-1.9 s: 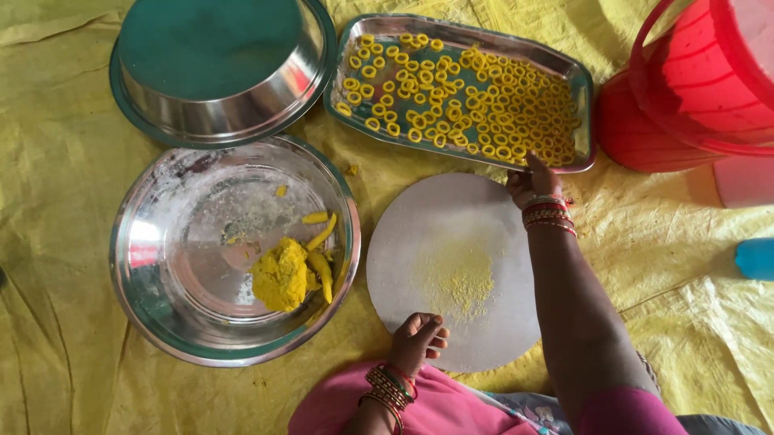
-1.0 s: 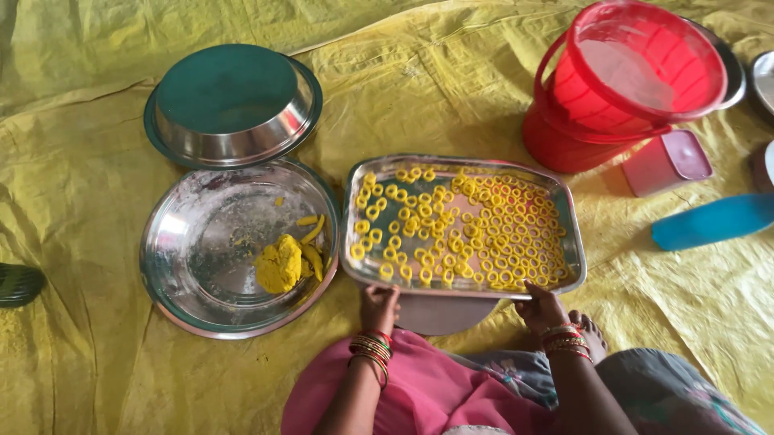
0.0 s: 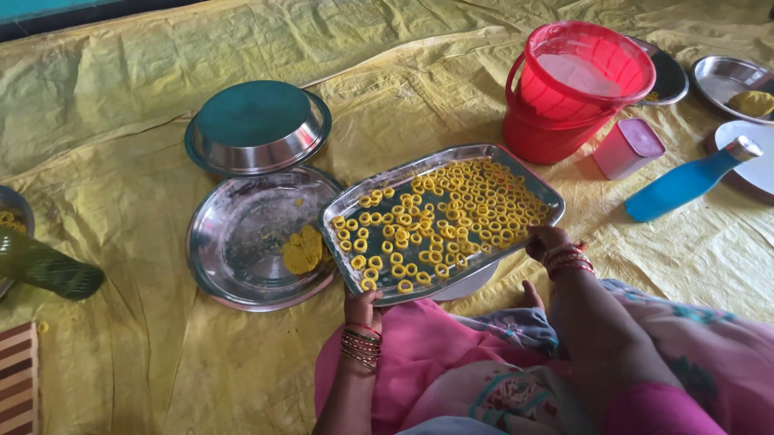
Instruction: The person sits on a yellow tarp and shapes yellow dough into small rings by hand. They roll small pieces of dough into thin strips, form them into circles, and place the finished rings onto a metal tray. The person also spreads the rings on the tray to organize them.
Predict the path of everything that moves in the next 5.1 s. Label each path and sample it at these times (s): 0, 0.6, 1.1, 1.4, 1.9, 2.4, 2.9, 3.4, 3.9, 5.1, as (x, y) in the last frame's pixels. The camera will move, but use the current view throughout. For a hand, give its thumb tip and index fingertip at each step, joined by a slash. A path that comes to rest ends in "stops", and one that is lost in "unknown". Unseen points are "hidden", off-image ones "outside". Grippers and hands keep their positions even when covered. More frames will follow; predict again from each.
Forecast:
rectangular steel tray of dough rings: (440, 224) (426, 221) (427, 216) (432, 229) (434, 227) (437, 220) (440, 215) (435, 217) stops
left hand: (378, 296)/(358, 267) (372, 301)/(367, 274) (379, 300)/(379, 277) (390, 296)/(385, 276) (377, 289)/(370, 277) (371, 278)/(353, 264) (394, 277)/(377, 252) (395, 285)/(380, 260) (395, 285)/(382, 263) (397, 286)/(384, 266)
right hand: (525, 219)/(529, 221) (518, 216)/(519, 226) (523, 211)/(520, 217) (517, 226)/(509, 233) (512, 235)/(510, 230) (516, 231)/(527, 217) (461, 249)/(455, 239) (478, 232)/(471, 226) (473, 246)/(467, 244) (478, 240)/(469, 233)

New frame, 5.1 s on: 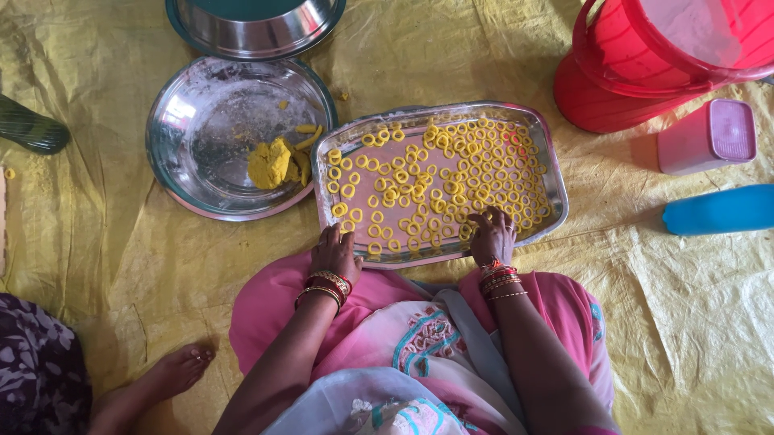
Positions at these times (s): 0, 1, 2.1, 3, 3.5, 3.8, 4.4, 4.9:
right hand: (478, 230)/(470, 218) (459, 220)/(459, 216) (485, 238)/(476, 234) (515, 239)/(514, 231) (528, 231)/(521, 221) (450, 247)/(444, 241) (457, 242)/(462, 238) (476, 245)/(455, 241)

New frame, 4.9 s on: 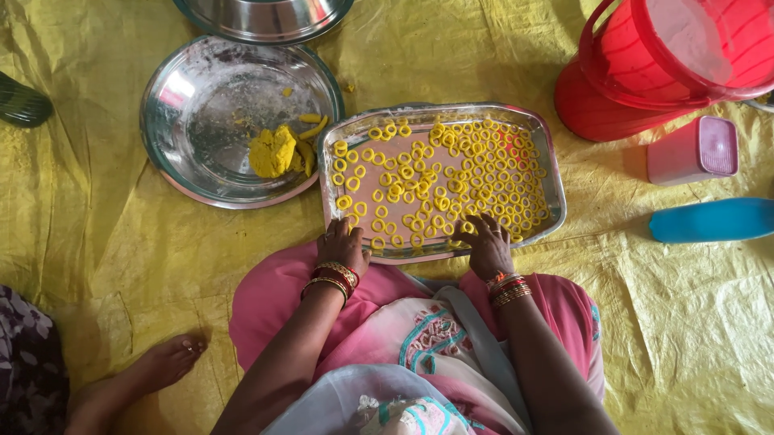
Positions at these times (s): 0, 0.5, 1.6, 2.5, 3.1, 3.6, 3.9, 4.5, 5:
right hand: (477, 244)/(456, 239) (497, 240)/(480, 232) (528, 231)/(531, 224) (465, 248)/(462, 238) (485, 249)/(476, 239) (495, 232)/(489, 228) (552, 220)/(557, 211) (558, 226)/(558, 220) (489, 234)/(489, 223)

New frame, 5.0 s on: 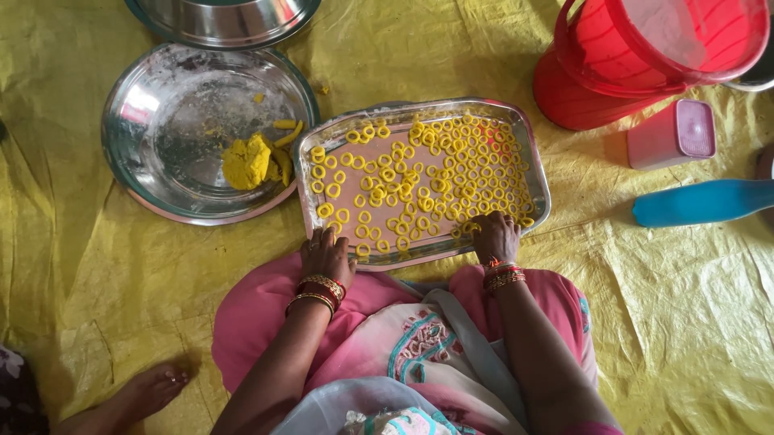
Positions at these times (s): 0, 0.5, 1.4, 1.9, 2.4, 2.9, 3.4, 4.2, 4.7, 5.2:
left hand: (352, 262)/(344, 241) (353, 263)/(345, 242) (353, 262)/(346, 240) (352, 263)/(345, 242) (352, 264)/(344, 244) (355, 263)/(346, 243) (356, 263)/(348, 242) (380, 239)/(379, 224) (383, 233)/(387, 224) (386, 231)/(388, 220)
right hand: (473, 232)/(472, 220) (485, 228)/(484, 225) (545, 225)/(538, 218) (517, 222)/(515, 215) (436, 219)/(438, 212) (543, 202)/(542, 201) (559, 204)/(549, 204) (437, 222)/(440, 213) (535, 192)/(535, 190) (547, 191)/(541, 192)

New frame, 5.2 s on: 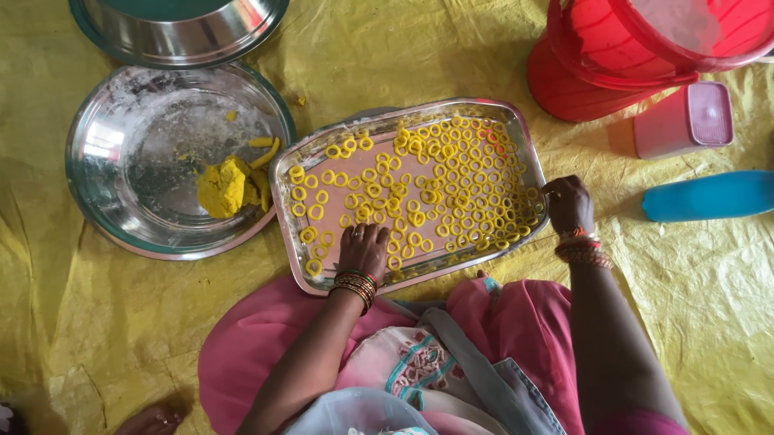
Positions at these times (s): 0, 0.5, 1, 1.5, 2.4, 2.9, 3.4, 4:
small yellow dough ring: hidden hidden hidden hidden (459, 211) (532, 151) stops
small yellow dough ring: hidden hidden hidden hidden hidden hidden (406, 258) (530, 150)
left hand: (382, 245)/(384, 233) (388, 249)/(387, 240) (399, 259)/(393, 239) (397, 253)/(391, 247) (395, 271)/(387, 261) (397, 266)/(391, 257) (403, 262)/(397, 254) (400, 255)/(400, 240)
right hand: (551, 188)/(545, 189) (401, 253)/(397, 238) (523, 186)/(526, 180) (547, 187)/(545, 182) (458, 215)/(459, 206) (533, 160)/(543, 155) (417, 265)/(417, 253) (535, 150)/(540, 149)

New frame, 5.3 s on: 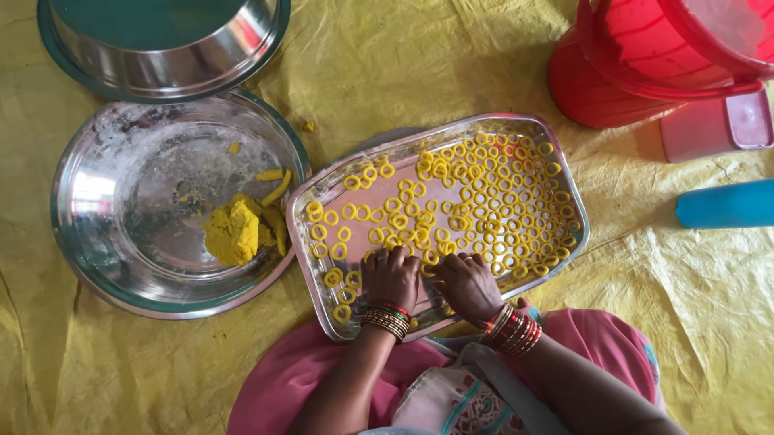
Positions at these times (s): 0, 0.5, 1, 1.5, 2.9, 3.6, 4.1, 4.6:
small yellow dough ring: (429, 269) (454, 256) (536, 132) (538, 134) (538, 134) (538, 134) (538, 134) hidden
left hand: (414, 267)/(415, 265) (422, 268)/(424, 264) (423, 265)/(422, 266) (434, 263)/(432, 262) (444, 299)/(444, 284) (440, 295)/(440, 285) (442, 297)/(442, 282) (439, 290)/(439, 285)
right hand: (438, 288)/(429, 272) (461, 267)/(456, 257) (545, 134)/(545, 132) (504, 195)/(500, 193) (521, 182)/(521, 179) (480, 264)/(479, 259) (457, 277)/(459, 273) (523, 132)/(528, 133)

